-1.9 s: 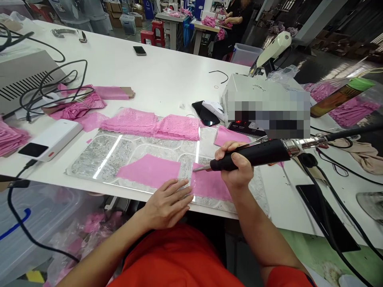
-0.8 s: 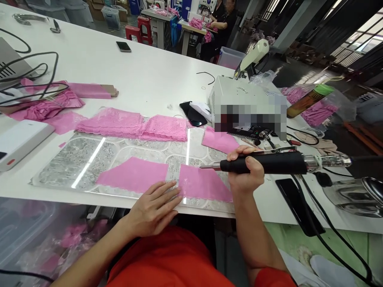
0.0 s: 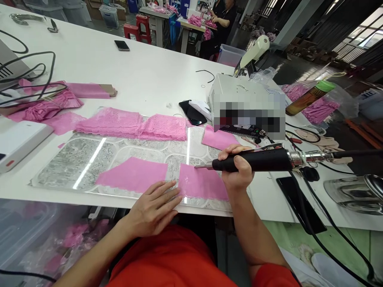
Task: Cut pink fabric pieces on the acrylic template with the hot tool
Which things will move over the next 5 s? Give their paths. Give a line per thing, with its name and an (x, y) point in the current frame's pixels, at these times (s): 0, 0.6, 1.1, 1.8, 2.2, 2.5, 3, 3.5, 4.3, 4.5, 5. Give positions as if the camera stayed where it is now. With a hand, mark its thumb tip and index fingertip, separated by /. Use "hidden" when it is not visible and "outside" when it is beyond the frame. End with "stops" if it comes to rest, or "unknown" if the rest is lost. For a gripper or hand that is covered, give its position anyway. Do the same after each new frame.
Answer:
black handheld hot tool: (257, 161) (274, 165) (291, 168) (316, 186) (307, 183) (306, 181) (329, 197) (339, 204) (341, 208) (359, 217) (348, 217)
left hand: (174, 208)/(183, 199) (173, 208)/(184, 199) (172, 207)/(184, 200) (172, 206)/(185, 200) (172, 206)/(184, 200) (172, 205)/(184, 200) (172, 205)/(185, 201) (171, 205)/(185, 201) (170, 205)/(185, 199) (174, 207)/(189, 205) (228, 203)/(228, 202)
right hand: (234, 158)/(235, 154) (250, 161)/(249, 157) (262, 163)/(262, 159) (285, 178)/(283, 171) (276, 175)/(275, 170) (273, 174)/(273, 170) (293, 189)/(291, 181) (301, 194)/(298, 186) (302, 197)/(300, 191) (321, 203)/(319, 193) (322, 198)/(325, 193)

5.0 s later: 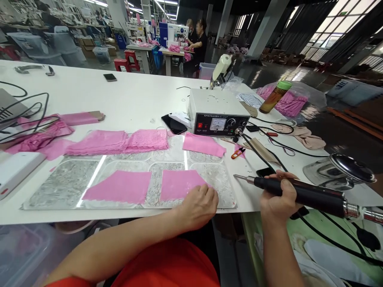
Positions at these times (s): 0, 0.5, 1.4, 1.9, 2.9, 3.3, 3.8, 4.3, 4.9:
black handheld hot tool: (300, 192) (263, 199) (213, 203) stops
pink lined lace panel: (180, 184) (174, 183) (104, 198) (89, 198) (66, 151) (56, 153) (16, 157) stops
left hand: (209, 201)/(210, 201) (176, 164)/(177, 168) (85, 198)/(90, 201) (81, 201)/(90, 203) (77, 151)/(77, 149) (78, 152)/(79, 149) (77, 162)/(86, 160) (129, 147)/(127, 147) (119, 140)/(124, 141)
right hand: (283, 180)/(285, 175) (248, 204)/(248, 201) (141, 205)/(136, 206) (139, 194)/(139, 197) (119, 148)/(117, 149) (118, 143)/(117, 147) (149, 147)/(149, 147) (151, 148)/(149, 147) (153, 138)/(149, 138)

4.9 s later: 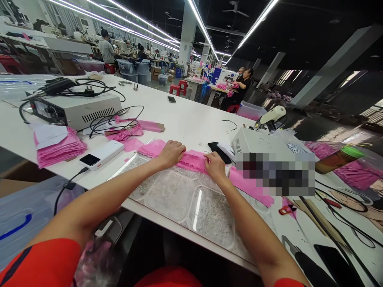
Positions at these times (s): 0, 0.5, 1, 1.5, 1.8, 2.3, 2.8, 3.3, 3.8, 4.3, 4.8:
pink lace piece: (193, 160) (185, 192) (185, 187) (182, 187) (187, 190) (184, 191) stops
left hand: (181, 152)/(183, 154) (160, 194)/(165, 196) (174, 206)/(180, 206) (173, 206)/(180, 206) (172, 201)/(178, 200) (183, 160)/(183, 159) (185, 160)/(183, 160) (185, 160)/(185, 156) (185, 161)/(185, 157) (185, 160)/(184, 156) (203, 166)/(197, 163)
right hand: (206, 159)/(202, 157) (205, 208)/(196, 205) (183, 201)/(181, 202) (186, 198)/(186, 201) (188, 213)/(185, 215) (200, 165)/(201, 164) (202, 165)/(201, 164) (202, 165)/(201, 165) (187, 160)/(186, 161) (190, 155)/(191, 158) (204, 148)/(204, 150)

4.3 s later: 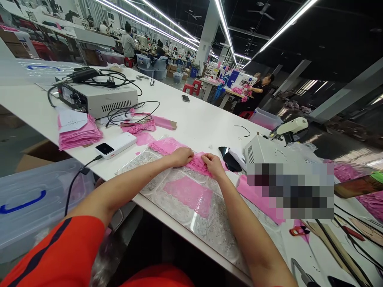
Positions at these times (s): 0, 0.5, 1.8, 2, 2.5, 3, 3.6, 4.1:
pink lace piece: (198, 162) (212, 161) (238, 222) (244, 228) (239, 225) stops
plain pink fabric piece: (260, 199) (260, 199) (260, 199) (260, 199) (259, 192) (256, 190) (259, 192) (243, 224)
left hand: (194, 161)/(194, 156) (213, 169)/(207, 165) (224, 225)/(231, 223) (227, 221)/(231, 222) (246, 185)/(246, 179) (248, 183)/(248, 177) (252, 183)/(249, 182) (234, 218)/(231, 220)
right hand: (201, 156)/(202, 159) (217, 151)/(217, 153) (269, 246)/(267, 243) (282, 250)/(276, 242) (275, 208)/(270, 206) (266, 203)/(261, 201) (269, 204)/(265, 201) (264, 244)/(257, 239)

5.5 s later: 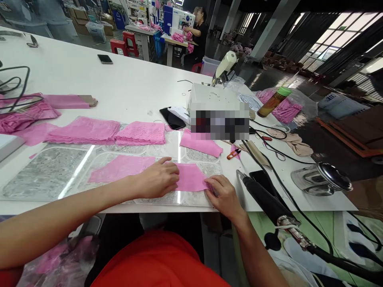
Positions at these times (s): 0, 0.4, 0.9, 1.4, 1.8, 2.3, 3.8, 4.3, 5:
plain pink fabric piece: (190, 178) (178, 172) (176, 171) (177, 171) (177, 172) (193, 184) (166, 191) stops
left hand: (177, 184)/(173, 187) (206, 187)/(205, 188) (203, 183)/(205, 186) (202, 182)/(204, 187) (201, 181)/(203, 186) (202, 174)/(202, 178) (98, 171)/(97, 173) (100, 169)/(103, 172) (104, 159)/(105, 162)
right hand: (208, 186)/(203, 182) (208, 186)/(206, 180) (210, 184)/(209, 180) (214, 186)/(211, 187) (214, 187)/(210, 188) (216, 189)/(212, 188) (147, 161)/(146, 160) (148, 174)/(144, 174) (153, 171)/(153, 175)

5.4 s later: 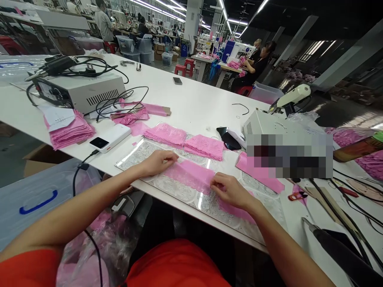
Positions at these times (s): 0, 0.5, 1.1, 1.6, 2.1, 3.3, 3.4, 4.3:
plain pink fabric piece: (236, 210) (236, 210) (236, 210) (236, 210) (236, 210) (244, 198) (244, 198) (241, 198)
left hand: (176, 161)/(178, 163) (170, 170)/(178, 169) (174, 181)/(183, 173) (174, 181)/(181, 173) (173, 181)/(180, 174) (220, 206)/(231, 198) (220, 206)/(232, 198) (221, 210)/(231, 198)
right hand: (214, 185)/(213, 189) (214, 181)/(211, 184) (215, 171)/(214, 174) (215, 174)/(211, 175) (212, 189)/(208, 190) (272, 208)/(263, 201) (268, 205)/(259, 198) (257, 191)/(254, 191)

